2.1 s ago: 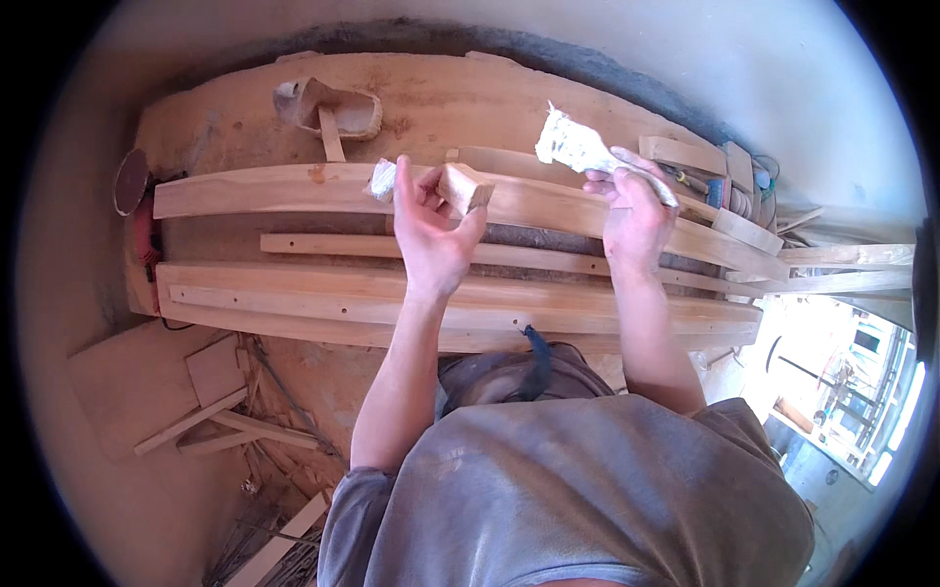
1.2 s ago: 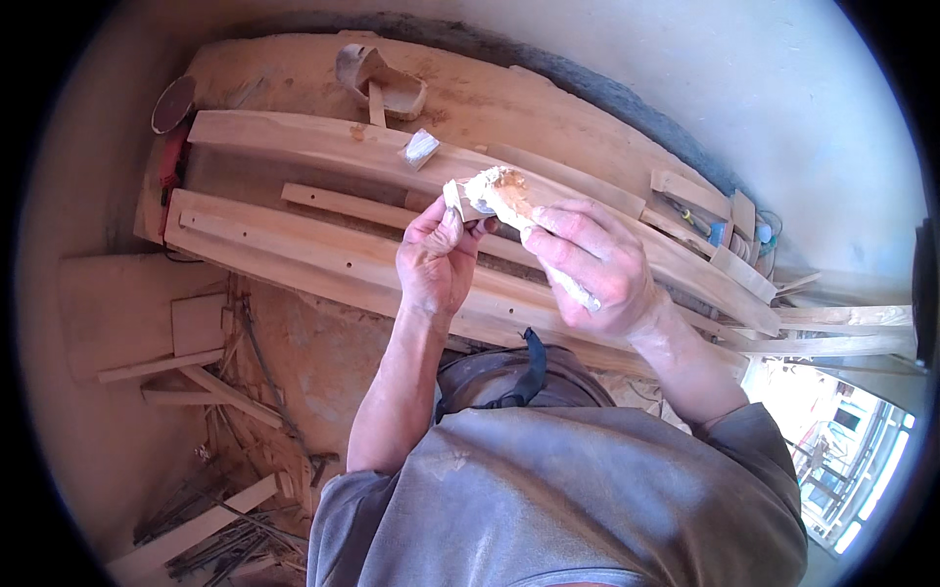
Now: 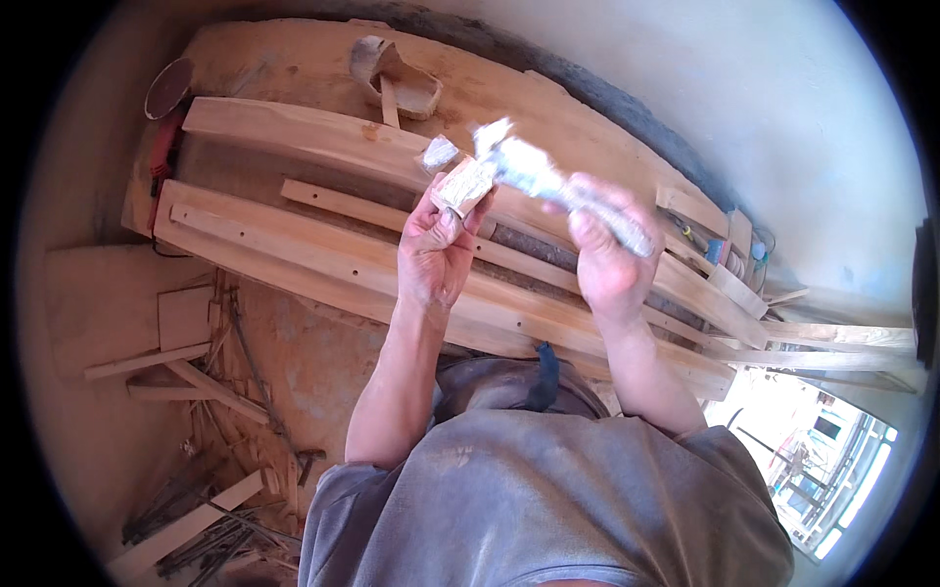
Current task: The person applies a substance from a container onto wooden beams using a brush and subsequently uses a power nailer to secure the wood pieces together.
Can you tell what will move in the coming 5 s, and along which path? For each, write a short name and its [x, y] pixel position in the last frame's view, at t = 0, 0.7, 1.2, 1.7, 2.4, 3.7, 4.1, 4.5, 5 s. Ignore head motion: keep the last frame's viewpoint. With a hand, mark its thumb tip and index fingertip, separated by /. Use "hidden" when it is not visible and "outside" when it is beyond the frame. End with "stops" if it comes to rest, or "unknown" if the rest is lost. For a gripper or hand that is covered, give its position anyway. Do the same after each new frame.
glue-covered brush: [555, 185] [409, 73] [409, 73] [409, 73] hidden hidden hidden hidden hidden
small wooden block: [464, 186] [408, 175] [500, 216] [621, 294] [648, 365] [634, 493] [659, 488] [691, 467] [731, 444]
long notched wooden plank: [673, 244] [673, 244] [673, 244] [673, 244] [673, 244] [673, 244] [673, 244] [673, 244] [654, 223]
left hand: [447, 207]/[452, 165] [398, 192]/[408, 159] [496, 250]/[486, 188] [557, 276]/[554, 226] [398, 79]/[412, 68] [585, 272]/[593, 246] [605, 285]/[614, 268] [644, 236]/[645, 205] [642, 222]/[631, 198]
right hand: [570, 211]/[569, 179] [465, 150]/[471, 131] [519, 271]/[529, 207] [620, 321]/[629, 283] [654, 387]/[649, 362] [634, 507]/[631, 492] [661, 502]/[658, 488] [696, 479]/[690, 467] [735, 454]/[732, 442]

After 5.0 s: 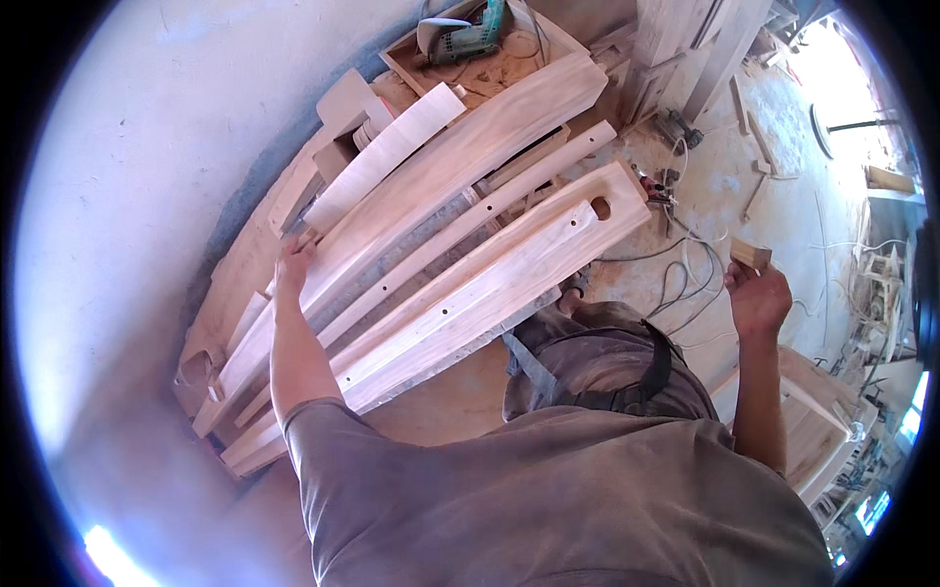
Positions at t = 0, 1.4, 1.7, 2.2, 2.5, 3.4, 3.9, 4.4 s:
small wooden block: [750, 255] [660, 258] [713, 232] [714, 217] [702, 207] [615, 186] stops
long notched wooden plank: [304, 236] [313, 233] [451, 305] [504, 309] [506, 302] [510, 311] [512, 312] [497, 308]
left hand: [306, 244]/[294, 237] [301, 279]/[285, 248] [425, 350]/[414, 320] [475, 356]/[466, 327] [467, 347]/[435, 315] [461, 335]/[444, 295] stops
right hand: [772, 268]/[750, 248] [695, 277]/[679, 234] [739, 250]/[724, 218] [740, 225]/[719, 205] [722, 210]/[705, 197] [608, 188]/[625, 175] [619, 188]/[625, 180] [635, 172]/[642, 158]

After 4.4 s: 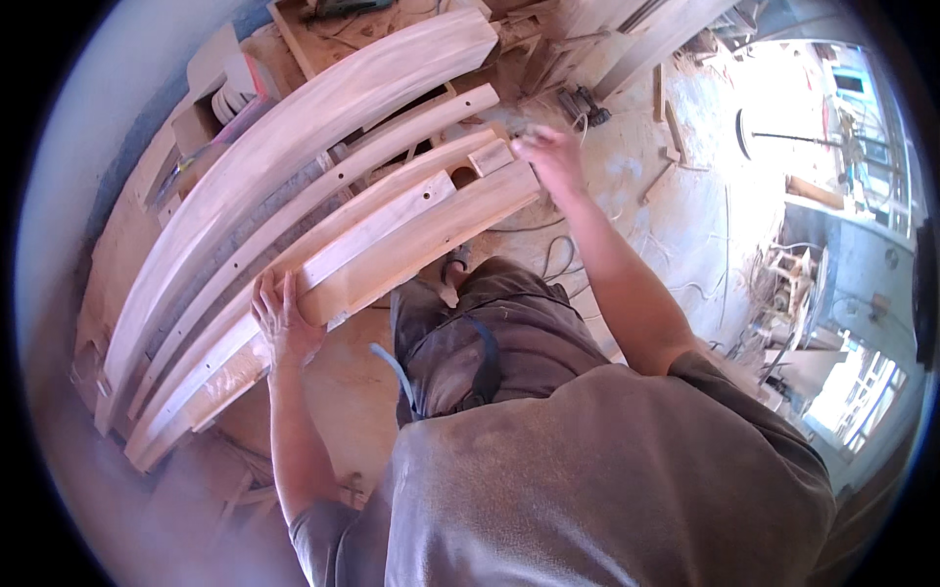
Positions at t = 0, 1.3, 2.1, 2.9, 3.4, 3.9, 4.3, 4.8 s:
small wooden block: [491, 157] [468, 171] [478, 163] [477, 161] [486, 162] stops
long notched wooden plank: [357, 283] [420, 252] [429, 251] [424, 268] [424, 268] [424, 268] [418, 262] [408, 258]
left hand: [317, 313]/[290, 269] [463, 189]/[468, 170] [471, 185]/[479, 172] [469, 186]/[473, 176] [477, 185]/[480, 174] [417, 274]/[406, 206] [398, 272]/[391, 215] [407, 265]/[391, 209]
right hand: [516, 145]/[529, 131] [499, 210]/[523, 177] [499, 211]/[523, 179] [505, 180]/[527, 143] [505, 172]/[503, 149] [506, 166]/[495, 143] stops

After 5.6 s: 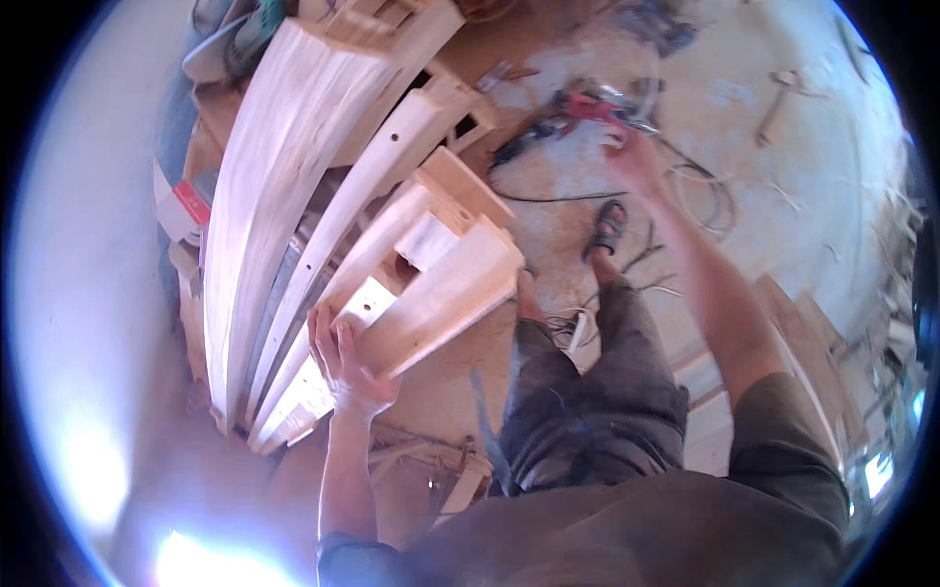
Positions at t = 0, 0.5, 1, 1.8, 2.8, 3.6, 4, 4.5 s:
small wooden block: [427, 241] [427, 241] [427, 241] [427, 241] [427, 241] [466, 234] [460, 233] [448, 236]
long notched wooden plank: [397, 335] [413, 374] [404, 352] [395, 339] [377, 366] stops
red pneumatic nail gun: [590, 109] [573, 103] [613, 126] [767, 221] [598, 272] [616, 287] [566, 310] [542, 317]
left hand: [398, 353]/[342, 319] [388, 354]/[341, 320] [388, 361]/[337, 323] [399, 353]/[353, 316] [453, 329]/[455, 281] [459, 328]/[457, 278] [454, 323]/[444, 269] [454, 323]/[438, 253]
right hand: [604, 145]/[601, 134] [597, 116]/[578, 103] [645, 150]/[645, 130] [744, 271]/[749, 277] [626, 353]/[612, 278] [639, 344]/[635, 291] [601, 350]/[583, 275] [573, 372]/[556, 277]

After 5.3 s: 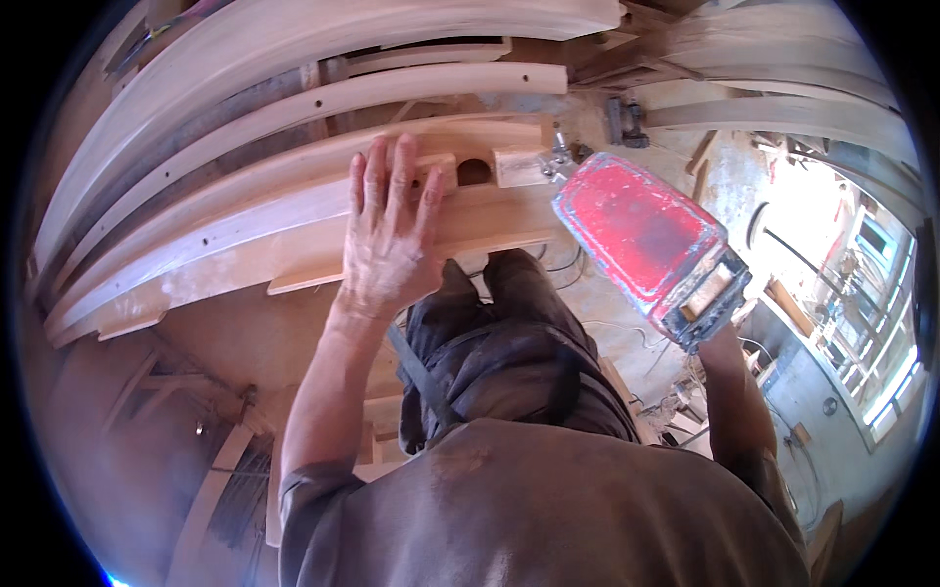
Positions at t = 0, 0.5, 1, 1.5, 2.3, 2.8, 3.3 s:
long notched wooden plank: [320, 252] [331, 251] [324, 251] [397, 218] [359, 243] stops
red pneumatic nail gun: [643, 242] [655, 232] [679, 244] [641, 262] [642, 247] [649, 157] [653, 151]
left hand: [427, 240]/[435, 168] [422, 237]/[434, 167] [421, 230]/[430, 165] [412, 236]/[419, 163] [453, 238]/[481, 170] [473, 240]/[490, 195] [474, 240]/[494, 196]
right hand: [640, 317]/[655, 259] [646, 300]/[649, 262] [655, 289]/[658, 280] [626, 300]/[628, 279] [635, 292]/[640, 261] [654, 224]/[657, 227] [652, 232]/[644, 212]

